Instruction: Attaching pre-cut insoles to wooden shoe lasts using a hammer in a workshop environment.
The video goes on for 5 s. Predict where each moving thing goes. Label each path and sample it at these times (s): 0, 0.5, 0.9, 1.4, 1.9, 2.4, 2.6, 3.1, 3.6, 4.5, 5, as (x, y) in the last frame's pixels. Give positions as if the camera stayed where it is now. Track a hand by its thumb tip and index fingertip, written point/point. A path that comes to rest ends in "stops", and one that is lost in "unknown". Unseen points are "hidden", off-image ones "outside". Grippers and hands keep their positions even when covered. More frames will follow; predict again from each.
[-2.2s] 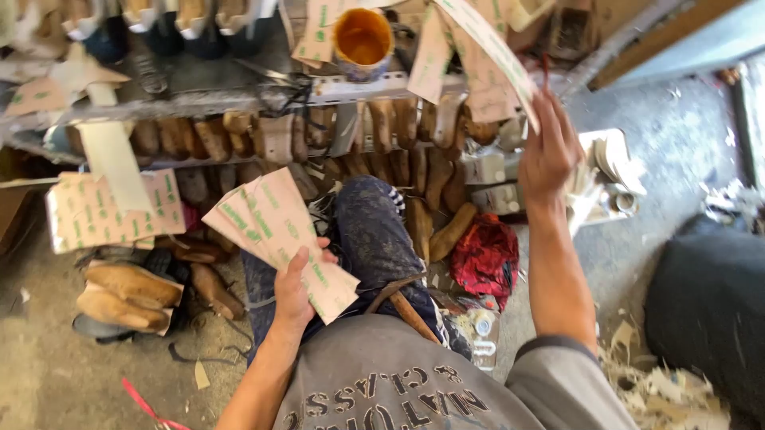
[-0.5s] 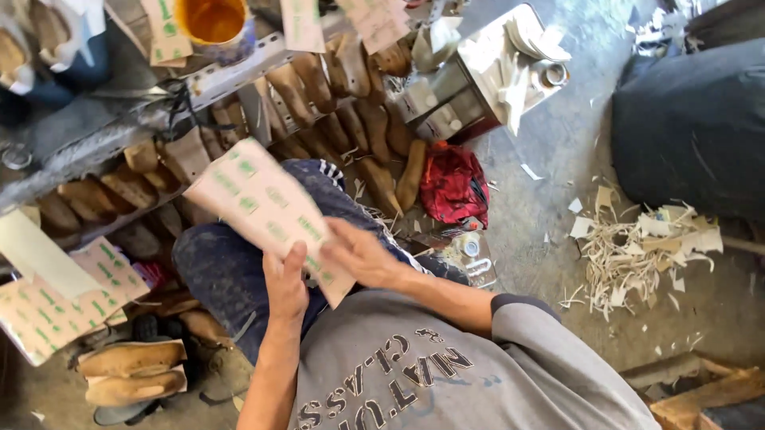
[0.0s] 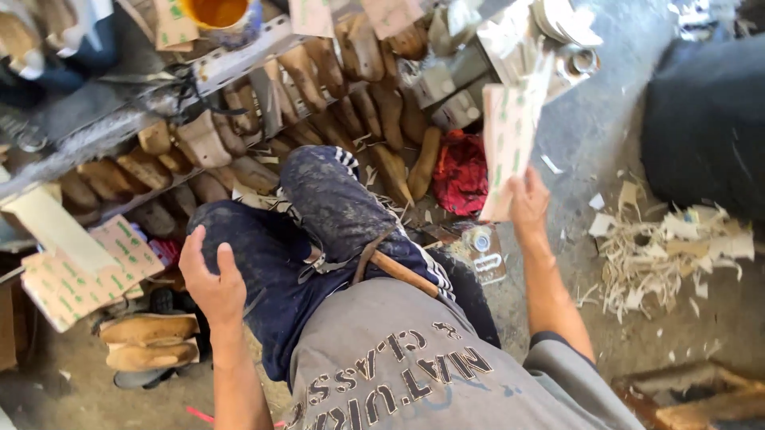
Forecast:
stack of pink insoles with green print: (512, 141) (396, 103) (390, 54) (380, 58) (376, 52) stops
stack of pink insoles with green print: hidden hidden outside outside outside outside outside (211, 280) (196, 285) (191, 305) (178, 357)
left hand: (224, 246)/(199, 228) (245, 247)/(201, 237) (242, 244)/(199, 234) (243, 238)/(199, 224) (246, 239)/(205, 226) (243, 247)/(202, 234) (230, 251)/(187, 239) (215, 271)/(206, 240) (184, 283)/(214, 243) (164, 308)/(182, 264) (151, 370)/(159, 318)
right hand: (515, 178)/(519, 162) (411, 120)/(413, 109) (408, 45)/(407, 42) (399, 63)/(412, 60) outside outside (362, 43)/(359, 38) (313, 264)/(311, 247) (343, 252)/(336, 245) (415, 231)/(418, 227) (413, 229)/(414, 225)

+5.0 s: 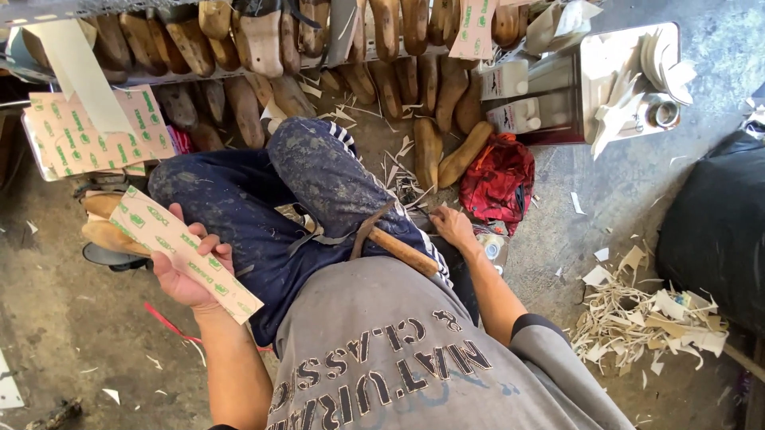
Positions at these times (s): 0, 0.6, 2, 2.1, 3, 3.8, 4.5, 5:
stack of pink insoles with green print: (185, 252) (219, 213) (244, 177) (245, 175) (190, 160) (261, 149) (242, 187) (220, 199)
wooden shoe last: hidden hidden hidden hidden (440, 112) (500, 159) (305, 187) (296, 202)
left hand: (152, 255)/(173, 207) (198, 205)/(216, 168) (205, 176)/(221, 155) (205, 177)/(223, 157) (178, 220)/(212, 196) (208, 159)/(253, 113) (287, 237)/(304, 155) (264, 236)/(286, 170)
right hand: (432, 216)/(433, 213) (399, 261)/(410, 235) (427, 118)/(426, 127) (423, 112)/(425, 114) (434, 101)/(438, 99) (526, 201)/(501, 158) (322, 264)/(334, 198) (323, 284)/(321, 211)

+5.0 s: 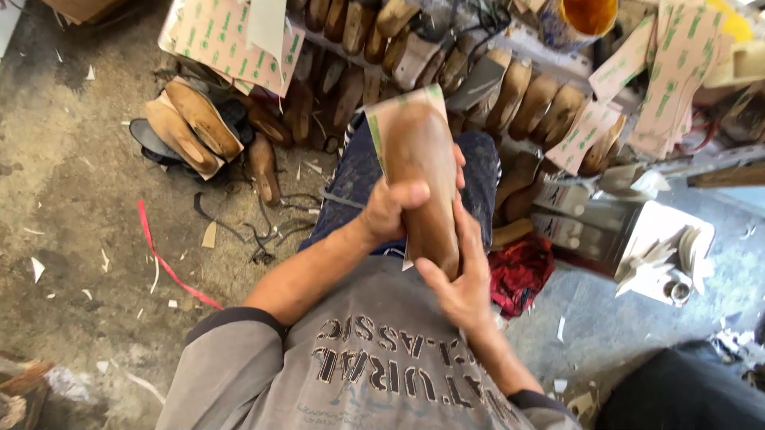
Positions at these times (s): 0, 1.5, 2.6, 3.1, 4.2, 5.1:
stack of pink insoles with green print: (385, 146) (364, 157) (430, 137) (454, 116) (472, 106) (488, 108)
wooden shoe last: (423, 185) (476, 158) (477, 169) stops
left hand: (426, 193)/(462, 155) (299, 113)/(375, 100) (445, 132)/(451, 112) (471, 108)/(474, 92) (492, 105)/(490, 85) (507, 100)/(504, 87)
right hand: (419, 262)/(461, 202) (485, 206)/(485, 182) (613, 128)/(680, 111) (682, 128)/(699, 115) (625, 149)/(666, 136) (619, 113)/(632, 114)

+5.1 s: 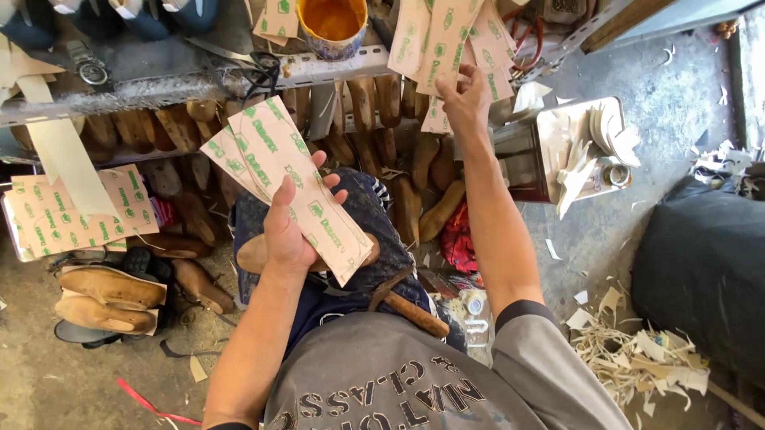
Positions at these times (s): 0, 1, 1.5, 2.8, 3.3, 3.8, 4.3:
stack of pink insoles with green print: (289, 188) (324, 153) (429, 62) (315, 195) (304, 180) (298, 174) (299, 157)
left hand: (291, 181)/(299, 148) (349, 145)/(346, 120) (445, 89)/(425, 105) (288, 189)/(335, 153) (266, 173)/(320, 136) (268, 168)/(320, 136) (271, 147)/(292, 109)
right hand: (439, 78)/(454, 68) (470, 90)/(467, 76) (485, 79)/(483, 71) (468, 66)/(493, 36) (507, 56)/(536, 18) (494, 90)/(507, 77) (392, 205)/(392, 182)

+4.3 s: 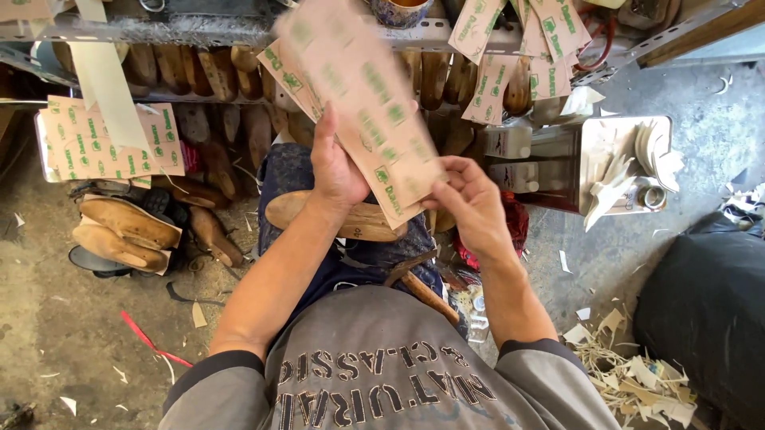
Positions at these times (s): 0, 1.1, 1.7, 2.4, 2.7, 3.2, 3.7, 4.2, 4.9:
stack of pink insoles with green print: (353, 119) (334, 116) (326, 130) (327, 130) (327, 127) (327, 134) (337, 126) (324, 138) (294, 198)
left hand: (330, 103)/(354, 69) (306, 103)/(357, 79) (338, 131)/(345, 99) (337, 125)/(348, 98) (321, 118)/(338, 96) (288, 122)/(331, 97) (304, 123)/(327, 94) (318, 135)/(347, 109) (310, 209)/(324, 210)
right hand: (436, 185)/(439, 162) (566, 66)/(559, 63) (511, 46)/(585, 13) (532, 44)/outside (479, 118)/(531, 78) (579, 85)/(603, 84) (461, 174)/(467, 166) (435, 168)/(450, 129) (334, 253)/(340, 203)

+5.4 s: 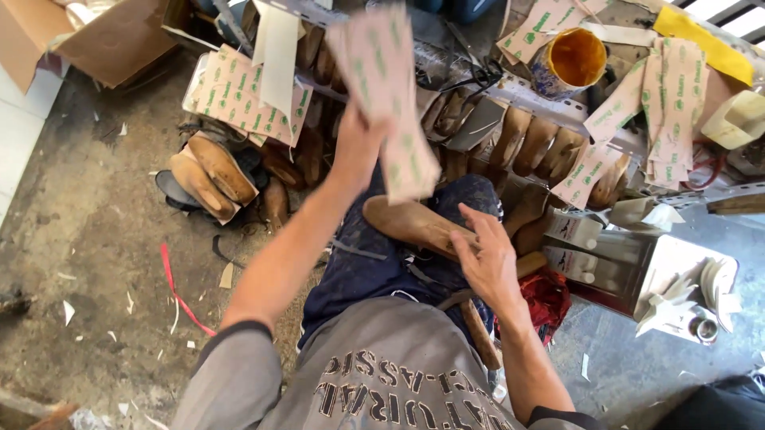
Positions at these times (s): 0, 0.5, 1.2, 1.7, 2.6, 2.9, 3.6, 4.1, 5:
stack of pink insoles with green print: (385, 102) (448, 15) outside (399, 150) (398, 227) (409, 214) (429, 211) (408, 176) hidden
left hand: (395, 123)/(372, 83) outside (382, 101)/(383, 88) (399, 162)/(424, 144) (401, 230)/(406, 222) (415, 246)/(410, 224) (389, 218)/(412, 218) (399, 200)/(399, 179) (320, 162)/(328, 148)
right hand: (454, 232)/(459, 205) (475, 178)/(478, 160) (432, 40)/outside (409, 225)/(458, 169) (506, 236)/(505, 231) (442, 250)/(449, 240) (478, 229)/(482, 216) (439, 209)/(453, 169) unknown

